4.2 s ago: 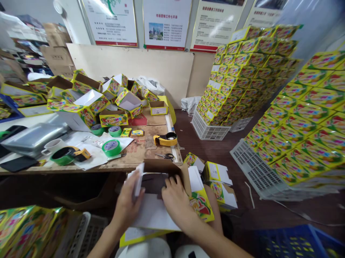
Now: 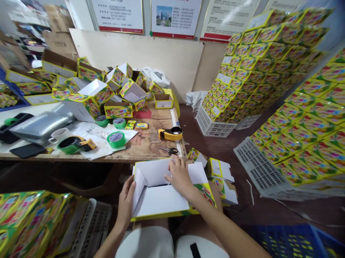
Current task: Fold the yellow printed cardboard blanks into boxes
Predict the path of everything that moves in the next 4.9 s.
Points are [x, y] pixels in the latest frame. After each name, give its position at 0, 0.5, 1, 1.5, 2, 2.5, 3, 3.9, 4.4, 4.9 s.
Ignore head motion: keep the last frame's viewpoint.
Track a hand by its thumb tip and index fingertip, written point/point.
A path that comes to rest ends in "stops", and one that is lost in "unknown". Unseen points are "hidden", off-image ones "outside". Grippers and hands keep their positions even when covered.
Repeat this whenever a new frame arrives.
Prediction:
yellow printed cardboard box: [161, 188] [132, 168] [43, 107] stops
yellow printed cardboard box: [202, 190] [202, 190] [175, 192] [177, 197] [164, 191] [168, 188] [169, 188] [170, 180] [95, 61] [95, 61]
yellow printed cardboard box: hidden hidden hidden hidden [206, 195] [206, 195] [206, 195] [206, 195] [174, 193] [174, 199]
right hand: [167, 176]/[169, 171] [183, 159]/[188, 149] [154, 179]/[155, 173] [154, 178]/[155, 176] [159, 182]/[158, 189] [167, 184]/[167, 188] [174, 202]/[169, 192] [185, 171]/[192, 154] [156, 181]/[157, 173] [154, 181]/[158, 179]

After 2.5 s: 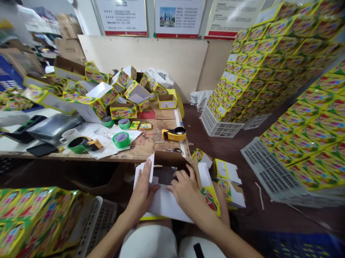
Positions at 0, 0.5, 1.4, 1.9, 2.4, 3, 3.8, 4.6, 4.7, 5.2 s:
yellow printed cardboard box: [170, 188] [171, 187] [171, 180] [98, 63] stops
yellow printed cardboard box: [209, 195] [209, 195] [209, 195] [177, 194] [176, 199] [177, 204] [175, 195] [171, 191] [172, 191] [169, 194]
left hand: [157, 185]/[151, 163] [172, 199]/[174, 174] [160, 172]/[153, 156] [155, 201]/[152, 168] [150, 213]/[143, 190] [133, 192]/[131, 177] [157, 183]/[156, 176] [168, 198]/[170, 174] [168, 199]/[172, 176] [148, 179]/[147, 174]
right hand: [169, 184]/[170, 188] [176, 202]/[172, 192] [187, 172]/[194, 154] [159, 181]/[160, 173] [157, 181]/[161, 179] [161, 196]/[160, 189] [165, 203]/[164, 215] [189, 208]/[194, 184] [185, 208]/[186, 184] [174, 181]/[180, 176]

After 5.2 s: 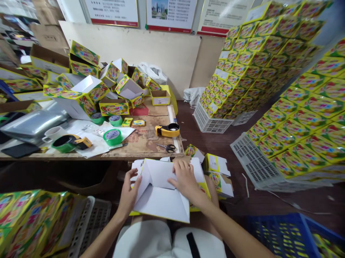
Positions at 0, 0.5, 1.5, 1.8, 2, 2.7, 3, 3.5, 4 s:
yellow printed cardboard box: [163, 189] [143, 118] [96, 50] hidden hidden hidden hidden hidden hidden
yellow printed cardboard box: [199, 186] [199, 186] [164, 198] [160, 181] [154, 176] [161, 182] [163, 179] [164, 180] [160, 178]
left hand: [141, 176]/[140, 171] [134, 121]/[109, 106] unknown
right hand: [168, 176]/[173, 172] [193, 158]/[191, 156] [150, 184]/[152, 188] [159, 179]/[158, 188] [160, 175]/[160, 183] [184, 167]/[188, 156] [174, 172]/[169, 164] [163, 171]/[169, 165] [173, 169]/[178, 152]

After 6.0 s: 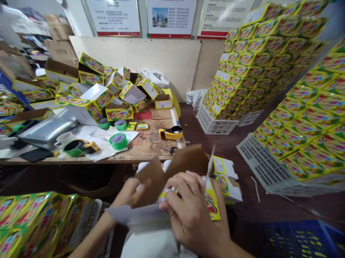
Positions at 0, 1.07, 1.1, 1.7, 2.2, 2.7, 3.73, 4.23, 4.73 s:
yellow printed cardboard box: [164, 190] [163, 179] [163, 179] [166, 179] [90, 34] [78, 71] stops
yellow printed cardboard box: [211, 201] [211, 201] [211, 201] [211, 201] [172, 193] [174, 194] [159, 179] [159, 178] [163, 181]
right hand: [165, 199]/[166, 204] [172, 174]/[167, 172] [175, 168]/[171, 164] [170, 168]/[174, 158] [161, 173]/[162, 163] [158, 184]/[158, 178] [156, 175]/[156, 182] [164, 182]/[165, 186] [182, 184]/[186, 167]

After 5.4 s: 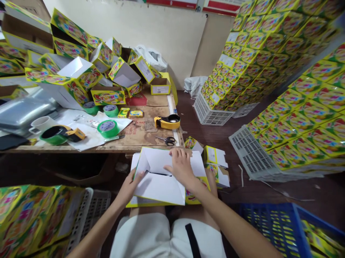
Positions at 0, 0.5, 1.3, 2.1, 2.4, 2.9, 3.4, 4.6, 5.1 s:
yellow printed cardboard box: [160, 176] [139, 128] [99, 36] stops
yellow printed cardboard box: [195, 183] [195, 183] [173, 188] [171, 187] [162, 174] [174, 182] [184, 187] [171, 174] [167, 180]
right hand: [166, 165]/[170, 156] [186, 150]/[188, 145] [156, 170]/[154, 164] [161, 173]/[162, 182] [168, 173]/[169, 180] [191, 174]/[201, 156] [201, 155]/[189, 155] [174, 169]/[183, 146] [167, 170]/[173, 162]

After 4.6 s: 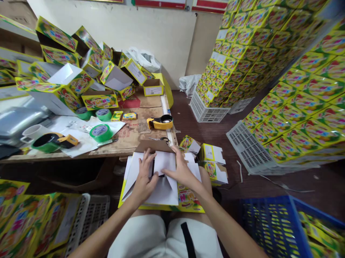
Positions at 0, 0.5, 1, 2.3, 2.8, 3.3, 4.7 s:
yellow printed cardboard box: [189, 195] [189, 195] [189, 195] [166, 190] [154, 182] [163, 180] [51, 13]
yellow printed cardboard box: hidden hidden hidden [147, 160] [147, 160] [147, 160] [160, 182]
left hand: [155, 171]/[157, 155] [131, 165]/[129, 160] [132, 169]/[134, 164] [145, 201]/[134, 182] [144, 172]/[143, 169] [149, 178]/[155, 162] [131, 108]/[81, 77]
right hand: [163, 169]/[172, 146] [157, 171]/[163, 162] [157, 174]/[160, 154] [146, 177]/[149, 174] [150, 177]/[151, 186] [170, 183]/[166, 172] [164, 156]/[164, 150]

